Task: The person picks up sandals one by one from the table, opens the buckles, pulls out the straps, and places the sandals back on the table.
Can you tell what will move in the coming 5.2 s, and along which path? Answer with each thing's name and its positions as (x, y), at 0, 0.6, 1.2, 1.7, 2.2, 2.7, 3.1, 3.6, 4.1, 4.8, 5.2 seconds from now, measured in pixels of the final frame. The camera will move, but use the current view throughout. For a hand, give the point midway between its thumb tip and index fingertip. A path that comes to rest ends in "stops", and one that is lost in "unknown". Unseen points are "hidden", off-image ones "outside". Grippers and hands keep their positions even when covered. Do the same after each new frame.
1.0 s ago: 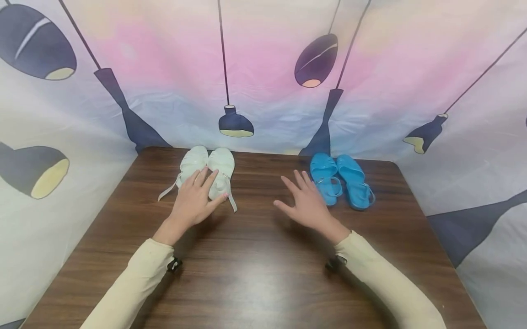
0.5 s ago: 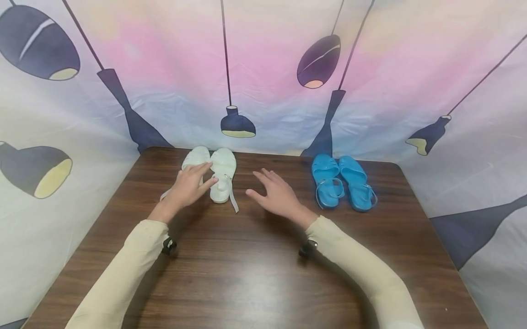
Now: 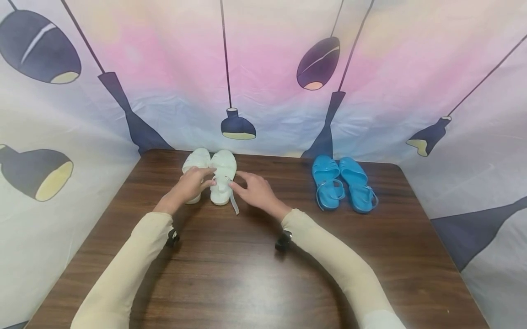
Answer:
white strappy sandal: (222, 177) (221, 178) (222, 178) (224, 178) (232, 178) (253, 180) (270, 192) (282, 206) (283, 212) stops
left hand: (208, 176) (210, 181) (211, 180) (215, 176) (220, 178) (241, 182) (258, 193) (271, 208) (272, 214) (275, 218) (284, 214)
right hand: (226, 177) (219, 181) (218, 183) (223, 182) (232, 183) (253, 187) (270, 198) (284, 213) (286, 220) stops

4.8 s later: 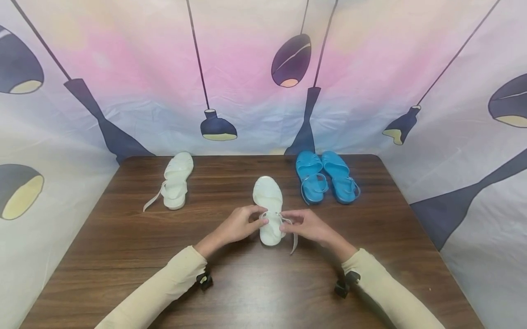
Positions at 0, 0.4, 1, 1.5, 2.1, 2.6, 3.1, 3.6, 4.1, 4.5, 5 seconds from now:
left hand: (261, 216) (270, 212) (274, 216) (274, 222) stops

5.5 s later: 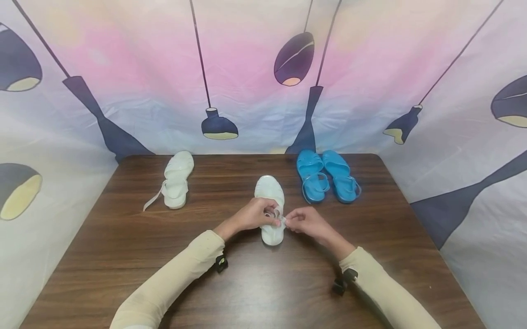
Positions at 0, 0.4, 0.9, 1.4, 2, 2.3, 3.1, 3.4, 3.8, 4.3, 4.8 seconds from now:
right hand: (278, 223) (276, 220) (280, 223) (277, 220) (278, 221) (277, 218) (277, 216) (277, 214) (277, 213) (279, 211) (288, 206)

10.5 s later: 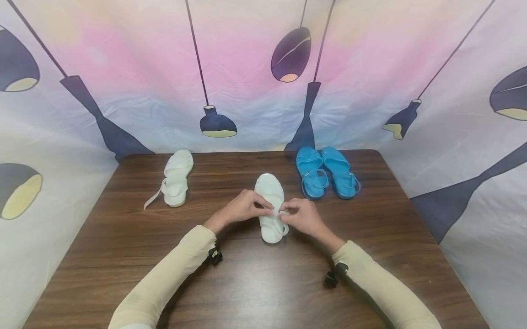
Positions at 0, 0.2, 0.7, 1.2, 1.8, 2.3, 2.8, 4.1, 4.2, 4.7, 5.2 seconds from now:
left hand: (267, 213) (264, 212) (268, 214) (267, 215) (264, 215) (261, 213) (258, 204) (257, 197) (257, 202) (260, 217) (261, 222)

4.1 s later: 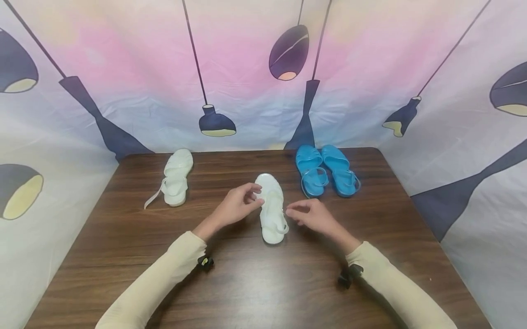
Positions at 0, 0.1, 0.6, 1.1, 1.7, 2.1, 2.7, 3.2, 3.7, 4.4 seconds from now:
white strappy sandal: (271, 208) (271, 208) (270, 208) (271, 208) (263, 201) (250, 188) (228, 176) (212, 172) (210, 174) (209, 175)
left hand: (256, 196) (256, 201) (260, 216) (261, 221) (252, 213) (238, 200) (216, 184) (185, 170) (157, 176) (159, 180)
right hand: (280, 211) (279, 212) (273, 214) (271, 215) (264, 207) (250, 194) (228, 178) (212, 172) (209, 174) (206, 175)

